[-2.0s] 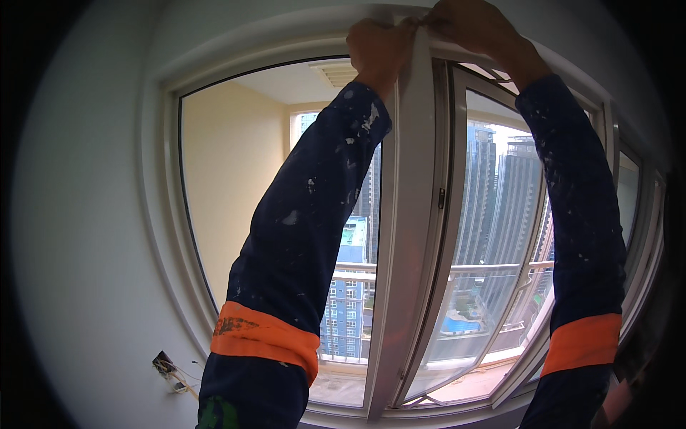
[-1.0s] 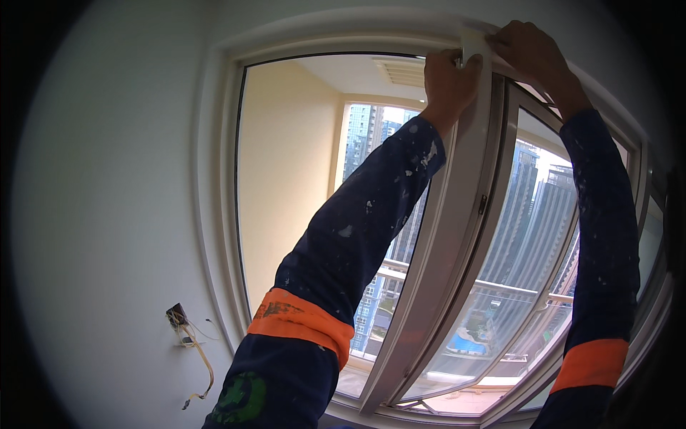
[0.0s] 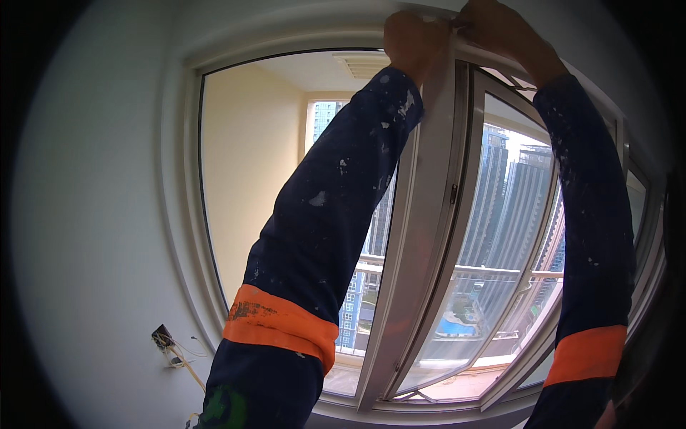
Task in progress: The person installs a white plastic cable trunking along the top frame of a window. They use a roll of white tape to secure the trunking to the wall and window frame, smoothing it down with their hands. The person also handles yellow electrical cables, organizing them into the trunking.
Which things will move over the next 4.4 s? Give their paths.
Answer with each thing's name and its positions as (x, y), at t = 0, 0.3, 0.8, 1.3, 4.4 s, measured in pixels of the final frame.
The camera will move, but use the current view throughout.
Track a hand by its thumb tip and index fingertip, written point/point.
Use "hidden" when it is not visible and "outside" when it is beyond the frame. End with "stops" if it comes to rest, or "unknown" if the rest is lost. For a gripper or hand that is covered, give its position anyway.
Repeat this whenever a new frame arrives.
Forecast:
left hand: (439, 17)/(422, 30) (448, 23)/(411, 21) (447, 18)/(408, 16) (447, 18)/(403, 13) (459, 106)/(427, 54)
right hand: (462, 26)/(463, 19) (469, 29)/(467, 10) (480, 7)/outside (518, 32)/(514, 29) unknown

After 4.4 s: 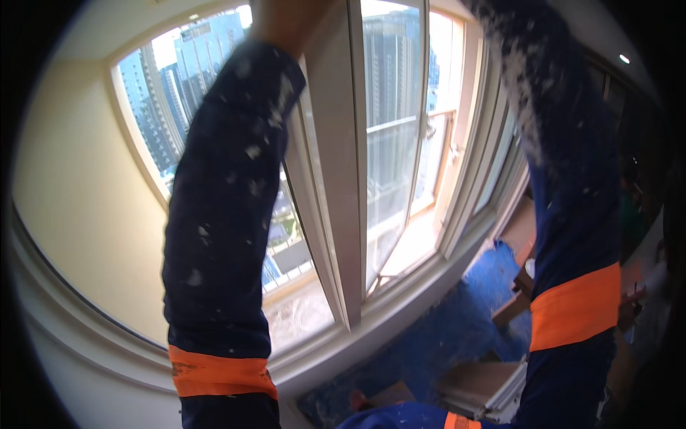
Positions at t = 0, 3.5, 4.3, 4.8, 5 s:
left hand: outside (331, 149)/(310, 112) (304, 176)/(272, 150) (302, 186)/(267, 161) (307, 183)/(260, 164)

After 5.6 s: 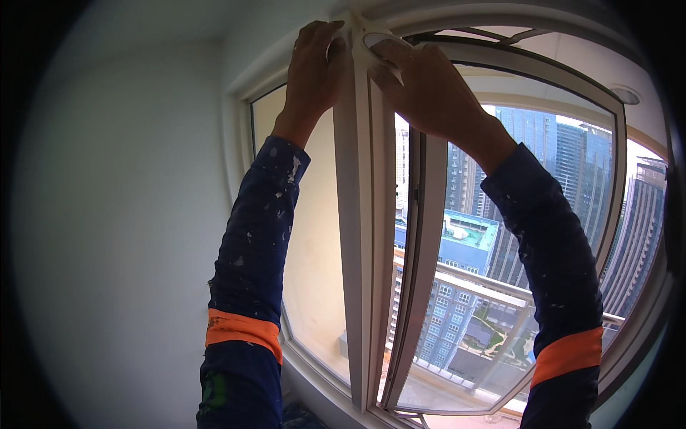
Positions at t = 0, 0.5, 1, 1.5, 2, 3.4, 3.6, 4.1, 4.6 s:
roll of white tape: (385, 50) (417, 7) (386, 6) (374, 5) (375, 6) hidden hidden hidden hidden
left hand: (335, 42)/(339, 23) (366, 37)/(363, 12) (362, 47)/(356, 19) (363, 51)/(358, 22) (372, 46)/(366, 17) (384, 47)/(372, 24) (386, 50)/(374, 24) (388, 48)/(378, 23) (390, 49)/(382, 24)
right hand: (372, 76)/(375, 56) outside outside outside outside (413, 9)/outside (427, 2)/(431, 4) (445, 13)/(444, 11) (443, 11)/(450, 12)

